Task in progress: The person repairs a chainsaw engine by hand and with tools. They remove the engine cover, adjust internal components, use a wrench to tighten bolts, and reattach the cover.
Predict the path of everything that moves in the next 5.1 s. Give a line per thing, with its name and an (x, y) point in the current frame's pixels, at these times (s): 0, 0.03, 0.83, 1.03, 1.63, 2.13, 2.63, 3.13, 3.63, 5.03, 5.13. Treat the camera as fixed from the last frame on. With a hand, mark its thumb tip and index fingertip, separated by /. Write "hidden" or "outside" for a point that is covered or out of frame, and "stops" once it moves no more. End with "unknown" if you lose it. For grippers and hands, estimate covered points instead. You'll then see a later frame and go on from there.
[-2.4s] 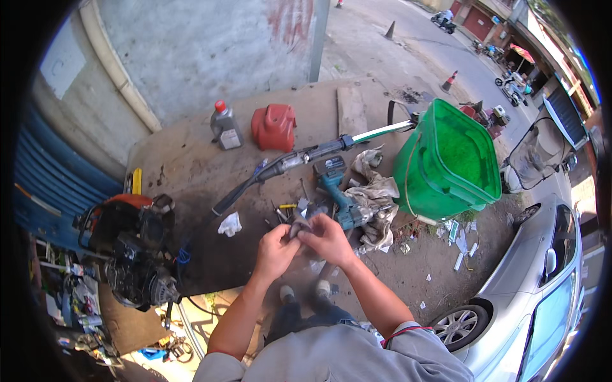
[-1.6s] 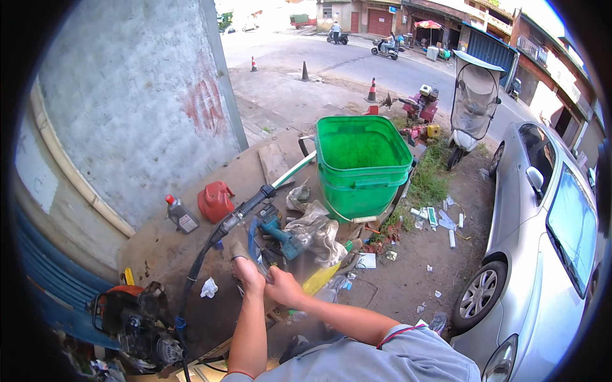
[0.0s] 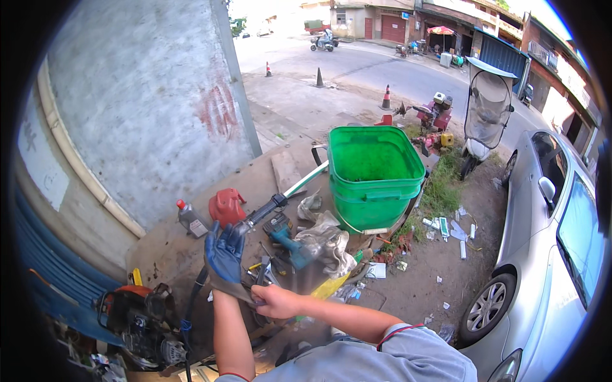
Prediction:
left hand: (207, 234)/(217, 222) (207, 236)/(214, 225) (275, 321)/(277, 319) (266, 315)/(267, 316) (271, 316)/(264, 318) (281, 303)/(276, 303) (248, 278)/(244, 272) (262, 278)/(256, 270) (263, 271)/(256, 267) (285, 308)/(283, 301) (288, 322)/(282, 315)
right hand: (254, 308)/(260, 300) (254, 306)/(262, 299) (276, 301)/(267, 290) (283, 302)/(272, 297) (268, 301)/(271, 305) (251, 269)/(246, 267) (244, 228)/(230, 226) (246, 222)/(239, 214) (240, 238)/(244, 226) (253, 249)/(232, 264) (247, 264)/(230, 278)

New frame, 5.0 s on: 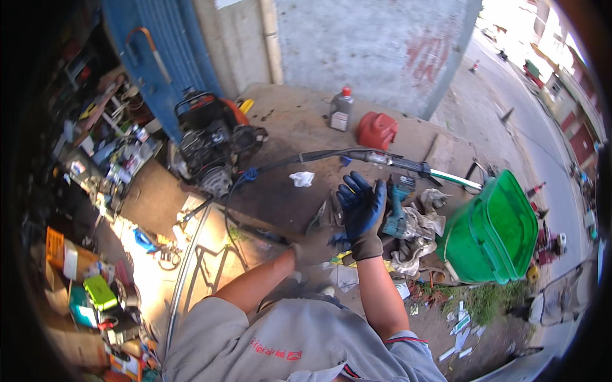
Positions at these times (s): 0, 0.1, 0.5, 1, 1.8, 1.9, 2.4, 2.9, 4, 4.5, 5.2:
thin black throttle cable: (227, 216) (227, 216) (227, 216) (227, 216) (241, 252) (238, 246) (238, 207) (225, 183) (231, 168) (230, 164) (229, 161)
left hand: (346, 247)/(349, 239) (332, 257)/(334, 247) (299, 273)/(301, 265) (231, 257)/(231, 253) (245, 248)/(251, 250) (246, 246)/(254, 248) (209, 193)/(217, 196) (223, 163)/(228, 161) (208, 149)/(219, 122) stops
right hand: (381, 181)/(351, 173) (364, 186)/(335, 181) (300, 207)/(280, 210) (304, 256)/(294, 257) (263, 282)/(271, 281) (271, 260)/(279, 253) (240, 189)/(246, 180) (232, 196)/(235, 182) (227, 171)/(232, 160) (223, 163)/(231, 155) (224, 160)/(229, 154)

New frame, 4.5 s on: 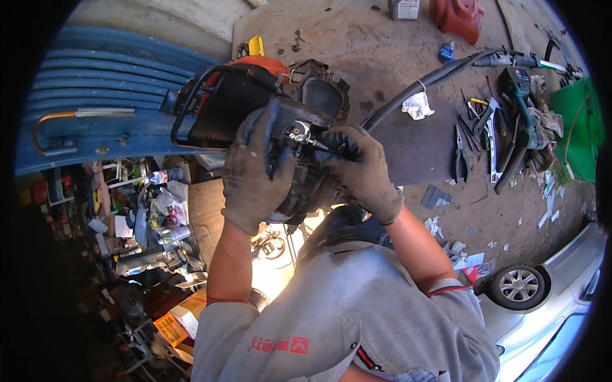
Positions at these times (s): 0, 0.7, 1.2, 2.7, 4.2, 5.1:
thin black throttle cable: (337, 153) (333, 150) (334, 149) (338, 155) (331, 146) (350, 169)
left hand: (287, 154)/(272, 103) (289, 153)/(274, 102) (287, 155)/(273, 103) (300, 154)/(309, 135) (305, 176)/(273, 110) (310, 159)/(317, 133)
right hand: (324, 158)/(326, 138) (324, 154)/(323, 137) (325, 157)/(325, 137) (332, 162)/(330, 146) (321, 150)/(319, 129) (352, 173)/(348, 163)

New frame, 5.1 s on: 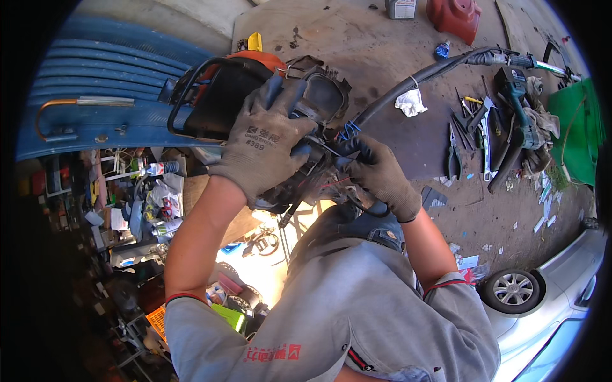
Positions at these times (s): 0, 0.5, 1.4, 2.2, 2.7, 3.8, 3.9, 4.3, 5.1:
thin black throttle cable: (338, 160) (340, 166) (336, 160) (335, 156) (336, 157) (338, 156) (335, 155) (348, 158) (350, 166)
left hand: (299, 150)/(307, 125) (300, 147)/(302, 138) (297, 143)/(302, 130) (296, 141)/(303, 127) (295, 144)/(302, 126) (305, 165)/(317, 138) (327, 207)/(333, 176) (356, 178)/(355, 165) (353, 169)/(357, 164)
right hand: (342, 165)/(338, 155) (338, 169)/(340, 160) (338, 164)/(336, 157) (334, 161)/(335, 149) (333, 162)/(334, 149) (332, 159)/(335, 152) (333, 161)/(335, 153) (337, 162)/(333, 142) (314, 141)/(319, 135)

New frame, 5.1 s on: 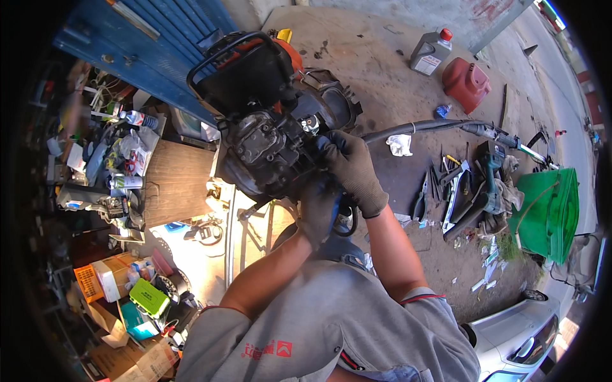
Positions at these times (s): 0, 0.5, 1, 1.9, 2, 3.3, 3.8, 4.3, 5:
thin black throttle cable: (338, 180) (339, 180) (339, 179) (341, 178) (340, 179) (312, 149) (326, 149) (319, 167) (319, 167)
left hand: (339, 184)/(343, 180) (342, 181)/(345, 179) (339, 181)/(344, 179) (339, 180)/(345, 177) (339, 180)/(345, 177) (274, 124)/(289, 111) (273, 123)/(292, 108) (250, 135)/(260, 125) (240, 141)/(258, 127)
right hand: (318, 146)/(321, 143) (317, 149)/(321, 142) (320, 145)/(322, 140) (320, 148)/(320, 142) (320, 148)/(320, 142) (300, 138)/(304, 133) (326, 146)/(331, 131) (517, 147)/(503, 144) (504, 134)/(500, 129)

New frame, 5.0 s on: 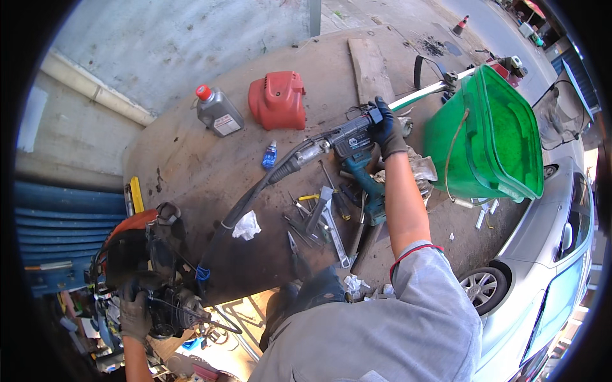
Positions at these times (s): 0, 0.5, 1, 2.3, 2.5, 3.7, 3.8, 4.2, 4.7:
thin black throttle cable: (186, 311) (186, 311) (190, 298) (198, 310) stops
left hand: (142, 308)/(143, 295) (145, 298)/(144, 287) (149, 288)/(150, 279) (165, 301)/(147, 288) (164, 300)/(147, 288) (160, 293)/(145, 284) (160, 293)/(146, 285) (154, 290)/(146, 286) (154, 291)/(146, 287)
right hand: (374, 101)/(369, 98) (324, 173)/(314, 156) (169, 290)/(165, 278) (169, 296)/(168, 286) stops

